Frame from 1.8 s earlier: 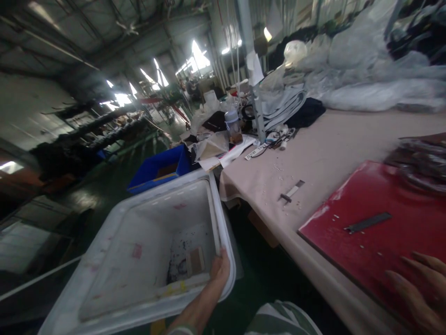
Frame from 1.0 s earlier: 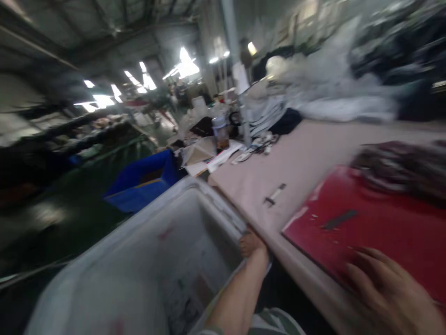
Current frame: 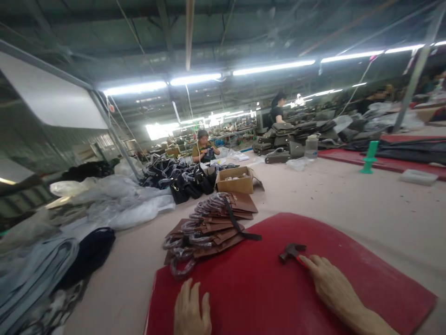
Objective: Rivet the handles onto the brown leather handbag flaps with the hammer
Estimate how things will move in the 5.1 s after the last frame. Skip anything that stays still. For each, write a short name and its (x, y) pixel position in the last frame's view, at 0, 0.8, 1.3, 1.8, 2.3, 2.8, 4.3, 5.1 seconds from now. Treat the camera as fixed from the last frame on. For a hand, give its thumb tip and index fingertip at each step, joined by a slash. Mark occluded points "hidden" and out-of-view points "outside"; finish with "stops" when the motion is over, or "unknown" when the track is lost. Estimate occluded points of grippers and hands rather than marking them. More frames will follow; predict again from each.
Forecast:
claw hammer with orange and black handle: (302, 261) (330, 273) stops
stack of brown leather handbag flaps: (209, 230) (207, 222) (206, 227) (211, 228) (220, 246) (217, 242) (217, 247) (217, 247)
left hand: (201, 293)/(200, 284) (208, 253)/(207, 240) (211, 252)/(208, 242) (208, 251)/(204, 237) (198, 267)/(194, 254) (226, 290)/(223, 266) (225, 334)/outside outside
right hand: (318, 269)/(297, 259) (220, 193)/(222, 192) (213, 191)/(220, 198) (215, 206)/(221, 212) (219, 223)/(226, 227) (239, 221)/(240, 219) (264, 277)/(274, 284) outside/(279, 331)

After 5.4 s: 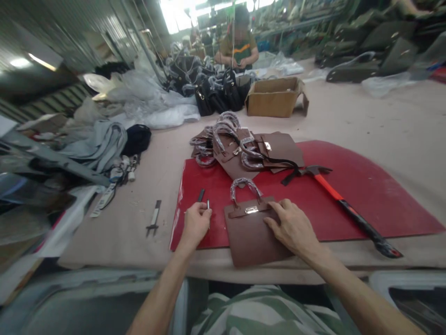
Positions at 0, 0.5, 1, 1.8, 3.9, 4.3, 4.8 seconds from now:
brown leather handbag flap with wrapped handle: (256, 231) (249, 232) (248, 232) (247, 231) hidden (263, 213) (259, 214)
flat black metal tool: (201, 197) (201, 197) (200, 199) (209, 205) (221, 212) (222, 211) (220, 224)
left hand: (209, 210)/(208, 208) (209, 209)/(210, 210) (200, 206)/(196, 206) (213, 205)/(210, 202) (229, 213)/(226, 213) (230, 213)/(226, 211) (228, 227)/(225, 222)
right hand: (269, 217)/(271, 208) (245, 214)/(244, 208) (244, 212)/(243, 207) (247, 206)/(240, 197) unknown

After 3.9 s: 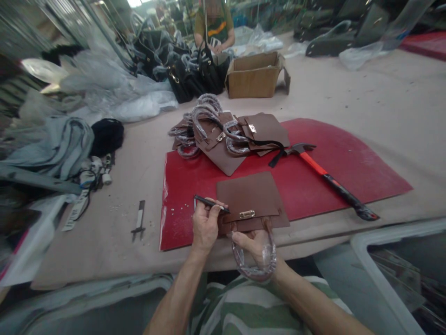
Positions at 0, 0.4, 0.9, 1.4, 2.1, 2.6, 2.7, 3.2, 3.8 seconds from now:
brown leather handbag flap with wrapped handle: hidden (252, 199) (248, 200) (249, 208) (244, 202) (246, 201) stops
flat black metal tool: (210, 203) (211, 203) (210, 217) (211, 217) (207, 220) (209, 219) (209, 218) (206, 218) (208, 221)
left hand: (219, 203)/(215, 204) (218, 203)/(214, 202) (217, 218)/(213, 214) (218, 216)/(214, 215) (214, 222)/(210, 219) (215, 221)/(212, 218) (217, 220)/(214, 219) (213, 218)/(210, 217) (215, 223)/(212, 220)

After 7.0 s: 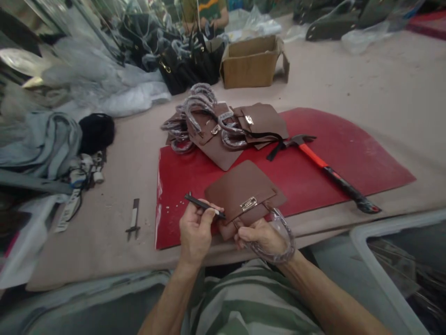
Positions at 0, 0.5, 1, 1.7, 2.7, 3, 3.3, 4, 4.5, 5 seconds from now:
flat black metal tool: (205, 206) (204, 205) (166, 196) (168, 191) (167, 197) stops
two-pronged metal tool: (134, 218) (134, 218) (134, 218) (134, 218) (159, 206) (169, 202) (189, 207) (193, 206) (193, 205) (189, 210)
left hand: (214, 206)/(210, 205) (211, 205)/(207, 202) (173, 195)/(171, 196) (162, 196)/(163, 198) unknown
right hand: (240, 232)/(235, 231) (239, 227)/(238, 232) (233, 220)/(236, 232) (231, 224)/(235, 232) (233, 228)/(237, 237) (231, 228)/(236, 237) (230, 229)/(233, 235) (229, 230)/(232, 240) (231, 229)/(231, 238) (232, 235)/(233, 243)

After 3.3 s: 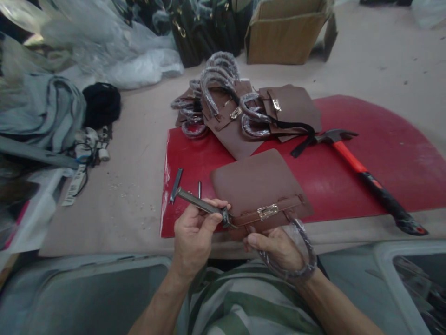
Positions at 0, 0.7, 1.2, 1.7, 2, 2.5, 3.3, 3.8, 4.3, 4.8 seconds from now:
brown leather handbag flap with wrapped handle: (259, 192) (262, 192) (258, 198) (260, 199) (259, 199) (257, 200) (258, 201) (252, 187) (257, 194) (254, 190)
two-pronged metal tool: (203, 205) (208, 204) (208, 203) (204, 208) (203, 209) (201, 208) (204, 207) (211, 190) (222, 208) (221, 215)
left hand: (220, 211)/(218, 205) (221, 208)/(221, 204) (223, 210)/(222, 205) (220, 217)/(219, 211) (220, 219)/(219, 212) (218, 217)/(217, 212) (219, 215)/(218, 209) (220, 200)/(223, 193) (229, 214)/(232, 210) (231, 215)/(235, 214)
right hand: (249, 236)/(250, 240) (248, 237)/(248, 246) (250, 236)/(247, 245) (252, 244)/(250, 251) (251, 244)/(251, 253) (247, 241)/(249, 258) (241, 240)/(244, 258) (235, 221)/(236, 224) (253, 235)/(247, 234) (278, 254)/(271, 248)

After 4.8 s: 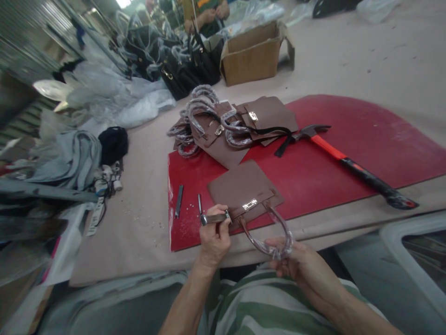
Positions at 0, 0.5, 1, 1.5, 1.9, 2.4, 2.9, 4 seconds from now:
brown leather handbag flap with wrapped handle: (245, 193) (241, 190) (241, 189) (258, 196) (253, 208) (239, 205) (245, 219) (251, 214)
two-pronged metal tool: (215, 219) (216, 226) (214, 232) (204, 223) (216, 217) (207, 224) (232, 258) (217, 260)
left hand: (225, 219)/(227, 216) (224, 221)/(227, 218) (223, 223)/(225, 217) (215, 219)/(214, 220) (233, 214)/(226, 214) (230, 224)/(222, 215) (242, 244)/(236, 231) (218, 258)/(223, 252)
right hand: (274, 249)/(269, 245) (254, 205)/(244, 196) (248, 204)/(246, 204) (262, 212)/(259, 213) (268, 224)/(263, 224) (279, 291)/(268, 282) (258, 254)/(250, 237) (258, 252)/(259, 243)

